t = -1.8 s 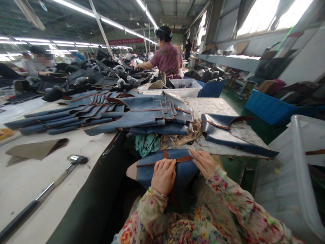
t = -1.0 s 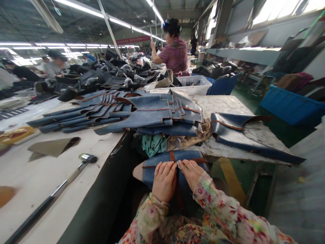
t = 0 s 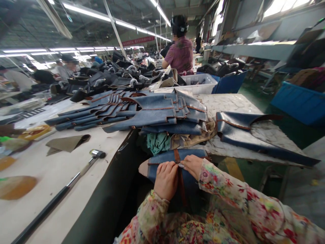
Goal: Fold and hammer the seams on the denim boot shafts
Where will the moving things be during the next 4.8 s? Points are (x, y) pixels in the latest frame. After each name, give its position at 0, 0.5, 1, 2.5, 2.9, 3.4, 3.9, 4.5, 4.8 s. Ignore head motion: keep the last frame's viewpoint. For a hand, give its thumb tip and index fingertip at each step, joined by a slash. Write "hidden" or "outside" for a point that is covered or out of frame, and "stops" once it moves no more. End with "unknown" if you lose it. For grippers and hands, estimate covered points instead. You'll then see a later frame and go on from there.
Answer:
hammer with black handle: (68, 188) (68, 188) (68, 188) (68, 188) (68, 188) (70, 187) (134, 196) (155, 184) (156, 183)
small flat seam folding tool: (182, 165) (179, 163) (179, 159) (161, 163) (177, 163) (162, 167) (189, 171) (193, 170) (195, 169)
left hand: (177, 172)/(180, 166) (176, 172)/(180, 165) (172, 173)/(175, 164) (150, 175)/(152, 165) (123, 175)/(123, 166) (68, 195)/(63, 194) (131, 203)/(134, 209) (152, 197)/(153, 188) (153, 197)/(153, 188)
right hand: (184, 167)/(180, 165) (182, 165)/(178, 161) (183, 162)/(177, 157) (163, 165)/(160, 165) (182, 165)/(175, 164) (165, 168)/(161, 168) (194, 175)/(187, 169) (200, 177)/(193, 169) (201, 176)/(194, 169)

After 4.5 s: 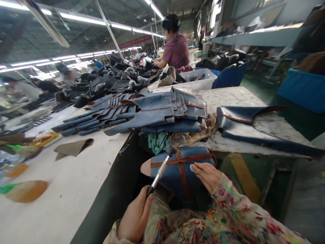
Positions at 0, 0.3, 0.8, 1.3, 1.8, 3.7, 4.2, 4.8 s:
hammer with black handle: (154, 184) (155, 182) (160, 185) (167, 176) (169, 184) hidden hidden (77, 193)
blue denim boot shaft: (181, 171) (182, 169) (183, 170) (182, 168) (183, 171) hidden (206, 29) (237, 108)
small flat seam folding tool: (193, 168) (194, 167) (197, 169) (197, 168) (199, 171) (102, 132) hidden (203, 105)
left hand: (152, 195)/(154, 187) (153, 196)/(154, 187) (155, 194)/(156, 188) (166, 185)/(167, 179) (164, 192)/(165, 187) unknown
right hand: (200, 174)/(192, 167) (201, 174)/(193, 167) (202, 174)/(195, 166) (204, 175)/(196, 167) (204, 176)/(196, 168) (92, 149)/(83, 142) outside (200, 107)/(200, 109)

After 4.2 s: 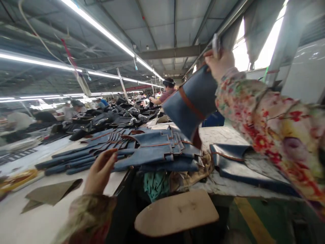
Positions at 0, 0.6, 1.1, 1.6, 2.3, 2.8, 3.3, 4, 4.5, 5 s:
blue denim boot shaft: (193, 103) (224, 148) (230, 158) stops
blue denim boot shaft: (151, 146) (154, 142) (153, 136) (150, 140) (146, 133) (150, 148) (150, 180) (161, 196) (188, 207) (187, 218)
small flat seam folding tool: (216, 46) (197, 144) (179, 142) (166, 150) (177, 156) (175, 153) (172, 149) (169, 162) (197, 173) (207, 186)
left hand: (114, 157)/(115, 151) (151, 147)/(150, 149) (147, 131)/(145, 132) (141, 134)/(139, 137) (126, 112)/(122, 120) (102, 142)/(103, 140) (103, 214)/(104, 205) (131, 228)/(128, 215) (141, 223)/(139, 216) (150, 205)/(152, 203)
right hand: (204, 63)/(201, 61) (195, 146)/(195, 148) (174, 146)/(173, 145) (169, 151)/(164, 146) (172, 157)/(174, 158) unknown

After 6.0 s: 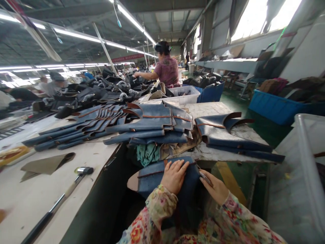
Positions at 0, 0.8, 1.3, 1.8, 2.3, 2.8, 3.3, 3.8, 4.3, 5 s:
blue denim boot shaft: (170, 183) (170, 182) (169, 179) (167, 178) (165, 178) (166, 183) (167, 185) (167, 183) (164, 181) (165, 184)
small flat seam folding tool: (206, 178) (205, 176) (203, 165) (191, 163) (173, 167) (170, 170) (171, 172) (169, 172) (162, 173) (152, 174)
left hand: (184, 173)/(189, 163) (184, 172)/(187, 166) (196, 171)/(196, 162) (186, 172)/(187, 164) (170, 176)/(171, 167) (165, 187)/(166, 175) (163, 184)/(164, 175) (164, 182)/(166, 175) (162, 183)/(164, 173) (148, 186)/(151, 175)
right hand: (202, 178)/(198, 171) (202, 179)/(197, 171) (205, 170)/(202, 160) (195, 169)/(190, 163) (178, 173)/(173, 167) (174, 175)/(169, 168) (174, 175)/(168, 171) (171, 174)/(167, 173) (166, 172)/(161, 171) (156, 178)/(151, 175)

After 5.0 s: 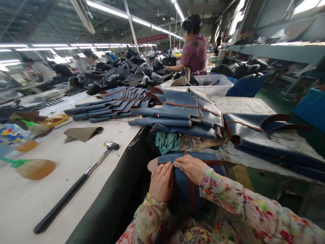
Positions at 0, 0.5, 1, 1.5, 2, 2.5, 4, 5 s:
hammer with black handle: (85, 176) (85, 176) (85, 176) (85, 176) (85, 176) (85, 176) (85, 176) (153, 193)
small flat seam folding tool: (176, 163) (162, 164) (158, 164) (183, 166) (206, 164) (220, 163) (204, 167) (210, 171)
left hand: (172, 174)/(175, 165) (157, 174)/(160, 165) (157, 173)/(158, 169) (160, 175)/(165, 167) (190, 174)/(192, 164) (198, 172)/(199, 163) (165, 175)/(167, 167) (150, 203)/(149, 210)
right hand: (180, 168)/(174, 165) (166, 168)/(161, 165) (162, 169)/(157, 166) (188, 170)/(181, 166) (212, 171)/(205, 163) (225, 168)/(218, 160) (209, 173)/(202, 165) (216, 178)/(208, 168)

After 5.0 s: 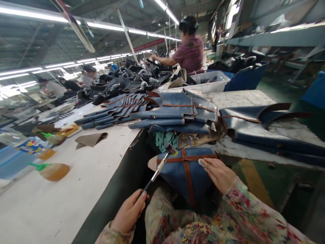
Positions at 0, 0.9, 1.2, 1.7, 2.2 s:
hammer with black handle: (149, 184) (157, 177) (164, 172) (179, 172) (191, 170)
blue denim boot shaft: (186, 172) (186, 169) (186, 166) (187, 167) (186, 164)
small flat seam folding tool: (202, 163) (204, 163) (205, 164) (210, 167) (210, 166)
left hand: (145, 191)/(146, 199) (155, 190)/(157, 188) (162, 183)/(163, 184) (174, 180)/(174, 183) (186, 176)/(184, 179)
right hand: (206, 168)/(200, 160) (209, 168)/(202, 160) (212, 170)/(204, 162) (216, 174)/(208, 165) (217, 174)/(209, 166)

